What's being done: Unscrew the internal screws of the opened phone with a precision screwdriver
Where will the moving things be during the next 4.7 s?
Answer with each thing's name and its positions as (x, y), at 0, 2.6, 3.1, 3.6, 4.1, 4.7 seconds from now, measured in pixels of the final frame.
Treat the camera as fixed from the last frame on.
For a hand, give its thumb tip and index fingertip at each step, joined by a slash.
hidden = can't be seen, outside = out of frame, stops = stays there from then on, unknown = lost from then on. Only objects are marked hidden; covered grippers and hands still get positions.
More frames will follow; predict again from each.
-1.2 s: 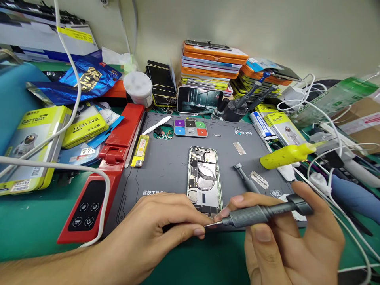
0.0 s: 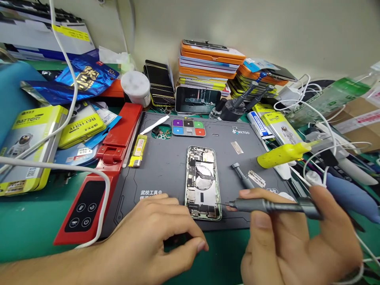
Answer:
gray precision screwdriver: (270, 206) hidden hidden (233, 215) (230, 212) (227, 217)
left hand: (196, 238)/(198, 254) (180, 226)/(173, 243) (182, 223)/(177, 245) (188, 226)/(177, 244) (193, 224)/(178, 242) (187, 212)/(198, 223)

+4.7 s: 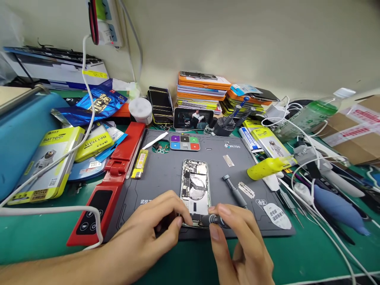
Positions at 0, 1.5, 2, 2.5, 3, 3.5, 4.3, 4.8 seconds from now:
gray precision screwdriver: (209, 220) (229, 219) (233, 214) (273, 216) (245, 195) (208, 199) stops
gray precision screwdriver: (236, 194) (236, 194) (236, 194) (236, 194) (236, 194) (247, 196) (210, 217) (194, 215)
opened phone with exposed internals: (195, 192) (194, 199) (192, 204) (192, 204) (192, 203) (194, 209) (192, 212) (190, 211)
left hand: (179, 219)/(188, 229) (179, 232)/(202, 221) (182, 239)/(203, 214) (183, 243)/(205, 231) (185, 242)/(202, 241) (189, 253)/(201, 254) (177, 222)/(182, 213) (177, 221)/(182, 216)
right hand: (216, 224)/(223, 209) (235, 205)/(234, 181) (238, 210)/(252, 186) (277, 200)/(285, 180) (242, 185)/(234, 175) (232, 193)/(234, 184) (205, 218)/(232, 192) (193, 220)/(205, 196)

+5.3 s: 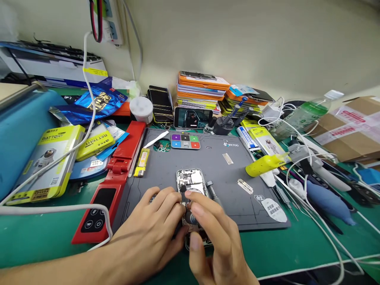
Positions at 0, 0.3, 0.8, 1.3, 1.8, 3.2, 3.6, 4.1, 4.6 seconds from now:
gray precision screwdriver: (193, 215) (195, 215) (221, 216) (211, 209) (206, 209) (219, 216) (225, 215) (216, 214) (219, 213)
left hand: (183, 219)/(188, 210) (183, 220)/(187, 217) (187, 224)/(184, 225) (189, 240)/(171, 257) (187, 235)/(175, 248) (186, 220)/(188, 226) (185, 217)/(186, 223) (188, 219)/(183, 227) (183, 223)/(188, 219)
right hand: (201, 230)/(198, 205) (193, 226)/(205, 201) (214, 219)/(240, 195) (207, 215)/(225, 190) (204, 216)/(220, 194) (213, 223)/(238, 196) (219, 220)/(245, 196) (213, 219)/(233, 191) (215, 220)/(238, 190)

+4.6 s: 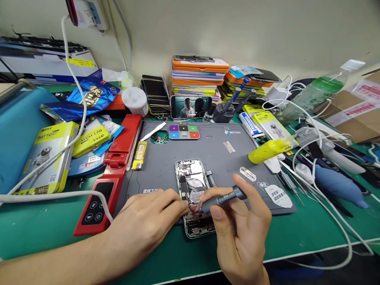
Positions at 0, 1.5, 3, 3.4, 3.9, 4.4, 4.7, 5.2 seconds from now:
gray precision screwdriver: (217, 201) (234, 206) (207, 214) (204, 215) (200, 217) (193, 222) (192, 222) (190, 223)
left hand: (182, 212)/(189, 208) (162, 160)/(160, 165) (194, 228)/(174, 230) (194, 232)/(172, 230) (194, 233)/(173, 229) stops
right hand: (215, 208)/(237, 177) (230, 207)/(258, 180) (204, 220)/(215, 198) (203, 222)/(212, 200) (202, 223)/(203, 206) (197, 224)/(190, 213) (200, 226)/(188, 213) (198, 231)/(184, 219)

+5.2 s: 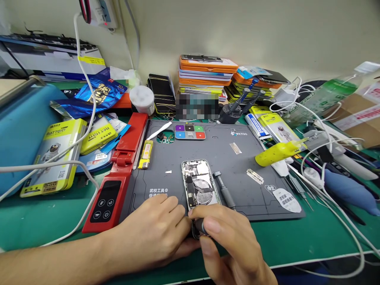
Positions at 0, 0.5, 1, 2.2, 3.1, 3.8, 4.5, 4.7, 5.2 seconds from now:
gray precision screwdriver: (201, 226) (206, 226) (213, 218) (246, 208) (232, 200) (233, 199) (229, 196) (229, 196) (221, 199)
opened phone with exposed internals: (200, 197) (201, 198) (201, 197) (200, 190) (199, 188) stops
left hand: (201, 237)/(180, 232) (205, 244)/(184, 230) (199, 222)/(191, 221) (197, 259)/(198, 250) (205, 224)/(179, 240) (195, 177)/(179, 198) (185, 186)/(178, 204) (188, 186)/(169, 205) (188, 185)/(181, 195)
right hand: (207, 234)/(196, 222) (218, 235)/(208, 215) (212, 224)/(225, 202) (235, 207)/(276, 185) (222, 203)/(252, 180) (223, 203)/(249, 182) (220, 201)/(244, 175) (221, 201)/(245, 175) (212, 203)/(234, 179)

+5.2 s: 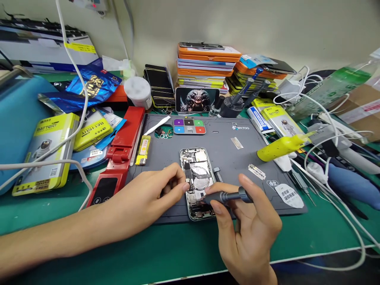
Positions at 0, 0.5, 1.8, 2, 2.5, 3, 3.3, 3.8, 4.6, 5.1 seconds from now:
gray precision screwdriver: (223, 197) (220, 198) (220, 204) (221, 209) (242, 205) (244, 204) (245, 205) (245, 203) (246, 203) (248, 204)
left hand: (188, 182)/(180, 191) (187, 193)/(189, 200) (187, 198)/(190, 203) (189, 200)/(193, 207) (190, 200)/(190, 204) (192, 206)/(188, 210) (191, 204)/(188, 211) (191, 200)/(187, 207) (164, 149)/(161, 150) (164, 145)/(163, 147)
right hand: (213, 200)/(238, 176) (212, 203)/(234, 181) (213, 209)/(237, 186) (214, 213)/(240, 193) (229, 203)/(268, 179) (232, 202)/(277, 179) (234, 203)/(274, 179) (233, 203)/(274, 177) (232, 205)/(276, 181) (233, 205)/(279, 183)

